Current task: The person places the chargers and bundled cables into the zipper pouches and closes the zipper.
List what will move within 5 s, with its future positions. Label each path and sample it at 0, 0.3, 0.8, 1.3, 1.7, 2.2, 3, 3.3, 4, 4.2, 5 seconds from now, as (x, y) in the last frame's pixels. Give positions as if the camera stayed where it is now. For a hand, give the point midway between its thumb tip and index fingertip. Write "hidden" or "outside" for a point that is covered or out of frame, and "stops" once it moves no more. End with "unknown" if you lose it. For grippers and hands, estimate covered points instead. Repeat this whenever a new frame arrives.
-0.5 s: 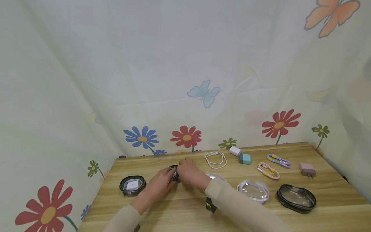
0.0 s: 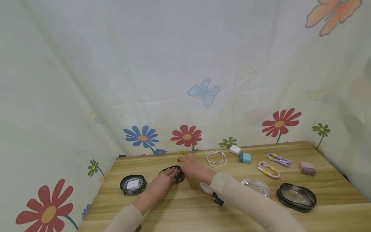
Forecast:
black-rimmed clear zipper pouch: (173, 175) (174, 174) (174, 176) (171, 173) (172, 174) (173, 176) (173, 177) (174, 177) (173, 176) (172, 176) (165, 173)
right hand: (181, 169) (182, 166) (180, 165) (177, 177) (178, 173) (179, 166) (177, 168) (177, 169) (177, 167) (176, 167) (173, 174)

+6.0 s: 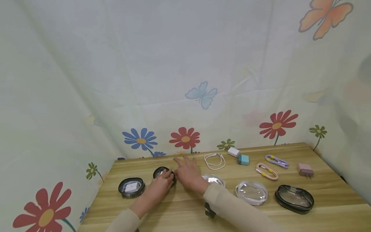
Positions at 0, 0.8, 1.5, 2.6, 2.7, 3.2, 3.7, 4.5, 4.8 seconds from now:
white-rimmed clear zipper pouch: (213, 181) (213, 181) (213, 181) (213, 181) (213, 181) (213, 181) (213, 181) (213, 181) (222, 184)
left hand: (171, 176) (171, 177) (167, 176) (166, 176) (165, 177) (170, 178) (173, 178) (199, 180) (206, 184)
right hand: (173, 174) (173, 172) (174, 177) (184, 168) (186, 168) (194, 167) (204, 164) (217, 163) (219, 163)

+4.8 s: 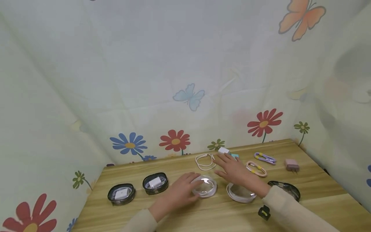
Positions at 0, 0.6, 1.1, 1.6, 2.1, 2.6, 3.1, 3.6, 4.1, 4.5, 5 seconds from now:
right hand: (210, 164) (213, 164) (212, 165) (211, 164) (208, 162) (208, 162) (208, 162) (206, 160) (204, 160) (203, 159) (202, 156)

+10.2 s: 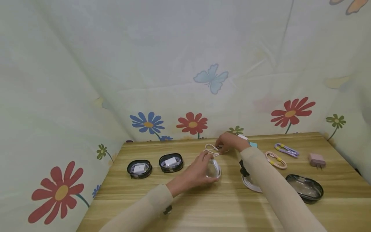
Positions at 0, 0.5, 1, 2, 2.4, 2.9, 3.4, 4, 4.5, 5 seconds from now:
coiled white cable: (213, 150) (213, 149) (213, 152) (223, 157) (219, 156) (218, 157) (219, 145) (218, 138) (216, 136) (218, 138)
right hand: (214, 150) (216, 151) (217, 151) (215, 152) (220, 157) (221, 153) (216, 144) (215, 137) stops

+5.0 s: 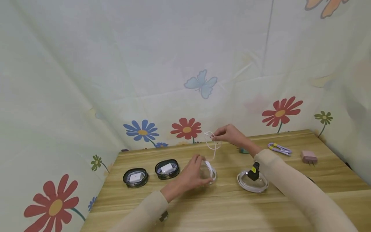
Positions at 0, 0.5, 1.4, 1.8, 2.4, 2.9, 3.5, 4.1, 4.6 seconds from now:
coiled white cable: (212, 141) (210, 153) (213, 173) (213, 175) (212, 175) (211, 173) stops
right hand: (208, 138) (206, 149) (205, 166) (204, 166) (203, 163) (202, 163) (199, 163) (200, 158) (213, 140)

